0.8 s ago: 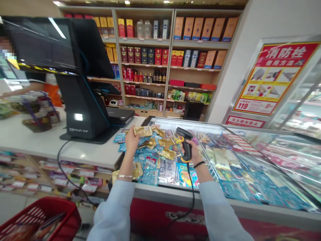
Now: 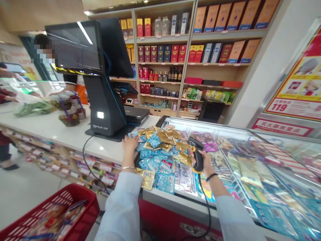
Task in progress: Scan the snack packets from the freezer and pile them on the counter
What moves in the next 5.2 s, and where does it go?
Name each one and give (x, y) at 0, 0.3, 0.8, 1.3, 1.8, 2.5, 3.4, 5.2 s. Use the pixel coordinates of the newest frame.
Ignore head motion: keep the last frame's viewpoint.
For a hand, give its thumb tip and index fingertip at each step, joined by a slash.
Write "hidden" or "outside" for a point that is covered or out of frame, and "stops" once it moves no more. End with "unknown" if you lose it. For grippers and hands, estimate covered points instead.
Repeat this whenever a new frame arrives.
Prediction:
black and yellow barcode scanner: (197, 154) (198, 154) (198, 154) (198, 154) (200, 152) (303, 185) outside (308, 192)
small blue snack packet: hidden hidden hidden hidden hidden hidden (263, 190) (245, 147)
left hand: (138, 137)/(137, 136) (142, 133)/(138, 131) (156, 133)/(151, 133) (155, 132)/(145, 130) (167, 127)/(164, 124) (231, 150)/(220, 148) (279, 202)/(264, 194) (243, 151)/(241, 142)
right hand: (198, 151)/(193, 150) (199, 151)/(194, 150) (199, 151)/(193, 150) (199, 151)/(194, 150) (202, 150)/(196, 149) (307, 184)/(288, 175) outside (311, 187)/(297, 184)

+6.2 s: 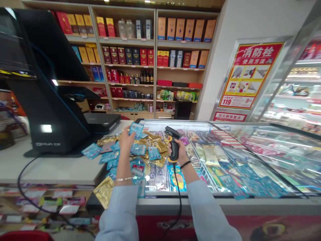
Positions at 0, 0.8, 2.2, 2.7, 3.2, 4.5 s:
black and yellow barcode scanner: (174, 143) (161, 147) (172, 146) (232, 146) (268, 167) (247, 161)
small blue snack packet: (136, 130) (131, 141) hidden hidden hidden hidden
left hand: (134, 132)/(131, 126) (131, 141)/(127, 139) (136, 133)/(137, 130) (181, 132)/(182, 129) (224, 167)/(222, 163) (196, 141)/(190, 132)
right hand: (175, 140)/(170, 140) (162, 144)/(157, 144) (174, 143)/(168, 143) (233, 143)/(224, 142) (269, 163)/(260, 161) (247, 157)/(240, 156)

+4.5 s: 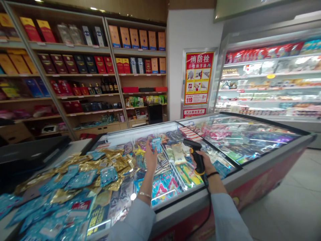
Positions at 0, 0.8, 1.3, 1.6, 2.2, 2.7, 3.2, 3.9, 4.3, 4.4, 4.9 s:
black and yellow barcode scanner: (196, 155) (194, 157) (195, 158) (195, 158) (182, 151) (151, 157) (122, 163) (121, 164) (153, 150) (161, 148) (214, 145)
small blue snack packet: (157, 145) (156, 144) (154, 141) (155, 143) (115, 141) (68, 165) (70, 174) hidden hidden hidden hidden
left hand: (155, 148)/(149, 139) (154, 147)/(147, 139) (153, 146)/(152, 141) (155, 147)/(154, 141) (115, 149)/(113, 141) (63, 168)/(56, 163) (68, 174)/(62, 174) (70, 170)/(69, 167) (102, 149)/(103, 145) (109, 147)/(110, 143) (170, 144)/(171, 141)
right hand: (196, 151)/(191, 152) (193, 153)/(189, 154) (193, 155)/(188, 153) (194, 154)/(190, 155) (182, 150)/(177, 148) unknown

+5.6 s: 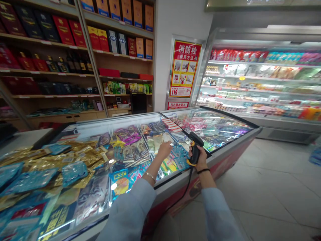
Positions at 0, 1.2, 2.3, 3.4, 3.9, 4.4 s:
black and yellow barcode scanner: (196, 148) (195, 148) (149, 140) (149, 142) (121, 148) (106, 163)
small blue snack packet: hidden (176, 152) (121, 126) (108, 123) (34, 147) (21, 172)
left hand: (171, 147)/(173, 144) (172, 153)/(174, 151) (117, 131)/(116, 130) (105, 129)/(104, 128) (21, 156)/(21, 153) (7, 184)/outside
right hand: (197, 146)/(192, 145) (196, 147)/(192, 145) (146, 137)/(147, 139) (147, 139)/(148, 140) (118, 145)/(117, 150) (104, 159)/(103, 163)

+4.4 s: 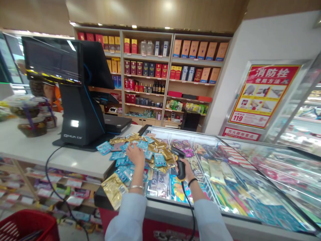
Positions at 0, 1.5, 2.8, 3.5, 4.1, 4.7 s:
black and yellow barcode scanner: (180, 163) (310, 211) (240, 170) (233, 169) (234, 168) (181, 164)
small blue snack packet: hidden hidden (204, 142) (202, 141) (195, 128) (166, 139)
left hand: (138, 149)/(137, 143) (245, 186)/(242, 187) (200, 146)/(199, 148) (199, 145)/(196, 146) (190, 133)/(184, 135) unknown
right hand: (180, 159)/(177, 161) (316, 208)/(300, 201) (241, 166)/(235, 166) (233, 166)/(229, 166) (235, 164)/(227, 163) (182, 160)/(178, 160)

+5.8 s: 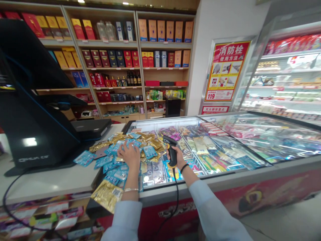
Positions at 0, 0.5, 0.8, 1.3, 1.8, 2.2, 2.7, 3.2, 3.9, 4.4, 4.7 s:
black and yellow barcode scanner: (172, 150) (215, 148) (258, 156) (264, 157) (237, 147) (197, 138) (198, 140) (198, 141) (177, 138) (160, 142) (162, 143)
small blue snack packet: hidden hidden hidden (241, 160) (198, 134) (173, 125) (170, 124) (171, 125) (136, 133) (135, 149) (135, 149)
left hand: (135, 146)/(134, 143) (185, 138)/(180, 130) (212, 144)/(216, 136) (239, 158)/(237, 156) (197, 135)/(196, 134) (171, 127)/(170, 126) (169, 127)/(168, 126) (169, 129)/(169, 127) (132, 133)/(132, 130) (124, 136)/(122, 132) (120, 141)/(119, 141)
right hand: (173, 147)/(169, 149) (215, 145)/(209, 145) (260, 154)/(253, 152) (265, 154)/(259, 154) (238, 145)/(232, 144) (196, 135)/(195, 137) (196, 137)/(195, 138) (196, 137)/(194, 138) (177, 135)/(174, 137) (160, 139)/(156, 142) (161, 139)/(158, 140)

